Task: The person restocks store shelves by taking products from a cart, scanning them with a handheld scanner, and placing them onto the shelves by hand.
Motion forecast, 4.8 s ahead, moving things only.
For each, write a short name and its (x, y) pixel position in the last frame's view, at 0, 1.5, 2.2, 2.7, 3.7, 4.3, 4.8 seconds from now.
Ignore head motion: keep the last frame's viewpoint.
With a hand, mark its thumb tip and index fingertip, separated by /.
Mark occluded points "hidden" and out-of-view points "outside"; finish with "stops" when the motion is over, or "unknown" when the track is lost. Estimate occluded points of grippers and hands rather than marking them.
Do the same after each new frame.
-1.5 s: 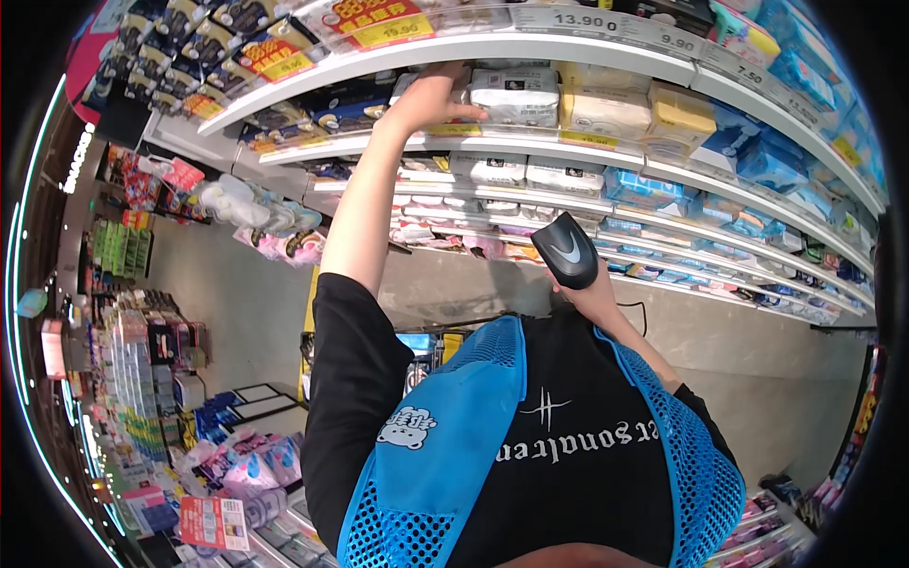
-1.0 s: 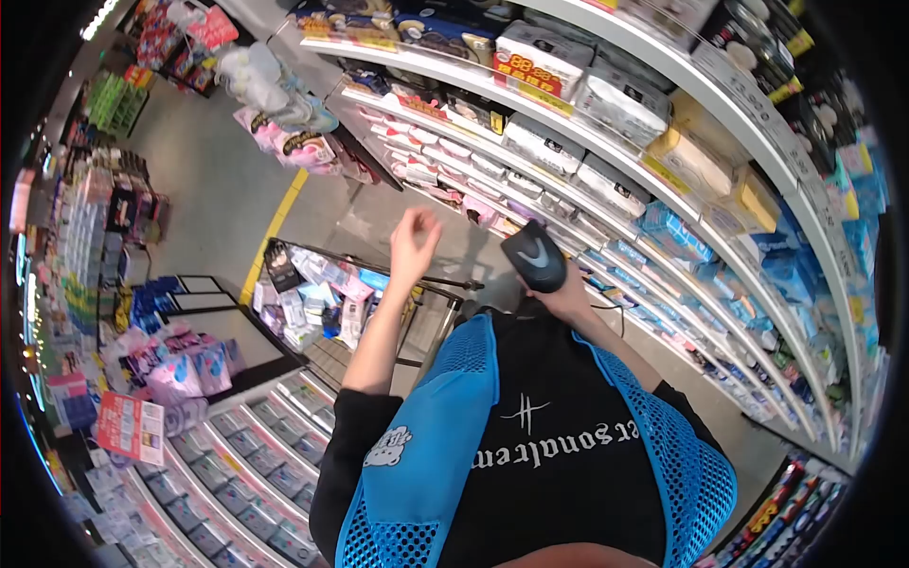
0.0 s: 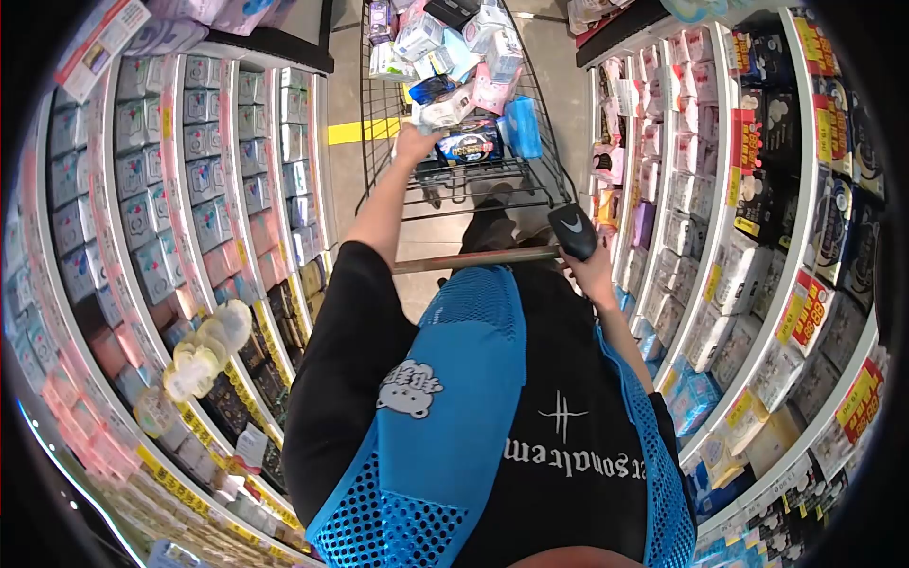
black handheld barcode scanner: (572, 230) (570, 253) (549, 307) (519, 331) (460, 378) (457, 416) (458, 451)
white and pink ABC sanitary pad pack: (447, 108) (450, 137) (459, 192) (445, 208) (426, 449) (437, 429) (445, 312)
left hand: (441, 134)/(412, 129) (457, 170)/(438, 143) (465, 230)/(438, 199) (439, 249)/(413, 213) (394, 484)/(401, 466) (416, 465)/(428, 447) (431, 347)/(425, 326)
right hand: (563, 248)/(569, 247) (557, 279)/(567, 269) (537, 327)/(550, 311) (501, 341)/(526, 332) (443, 382)/(456, 377) (438, 419)/(447, 415) (439, 450)/(450, 448)

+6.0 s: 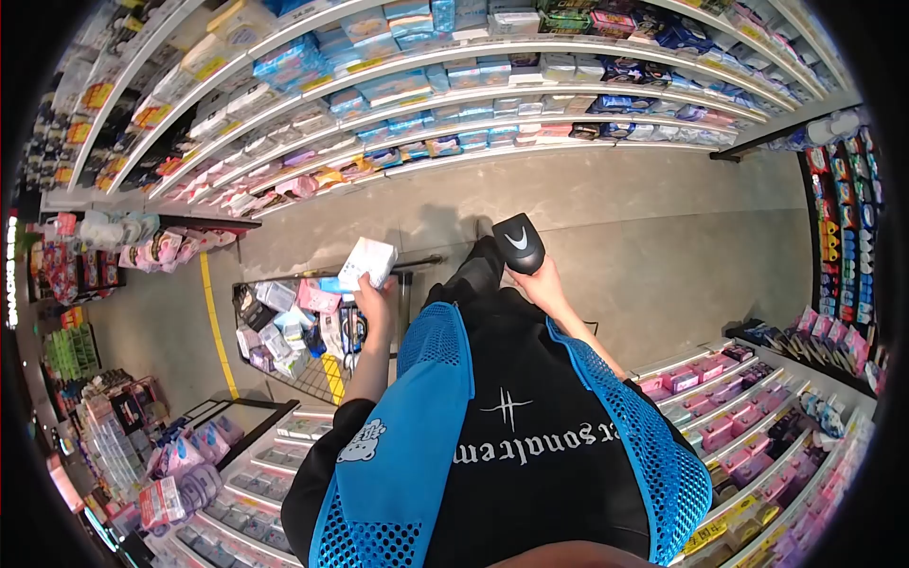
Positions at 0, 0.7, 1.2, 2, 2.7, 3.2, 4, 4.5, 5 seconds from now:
black handheld barcode scanner: (518, 243) (602, 71) (638, 61) (615, 107) (612, 120) (620, 118) (582, 105) (524, 158) (496, 245)
white and pink ABC sanitary pad pack: (368, 264) (533, 83) (576, 66) (558, 83) (505, 7) (518, 12) hidden hidden hidden
wire shopping cart with products: (301, 329) (301, 329) (301, 329) (301, 329) (301, 329) (301, 329) (301, 329) (301, 329) (355, 355)
left hand: (365, 274)/(368, 269) (500, 68)/(515, 73) (545, 44)/(559, 58) (543, 73)/(531, 72) (508, 19)/(483, 0) (513, 14)/outside (450, 107)/(448, 116) (425, 326)/(425, 344) (461, 323)/(462, 328)
right hand: (507, 269)/(513, 263) (569, 88)/(577, 62) (609, 74)/(607, 59) (614, 126)/(616, 124) (610, 139)/(612, 136) (616, 136)/(619, 135) (582, 128)/(588, 133) (543, 180)/(549, 177) (516, 254)/(519, 248)

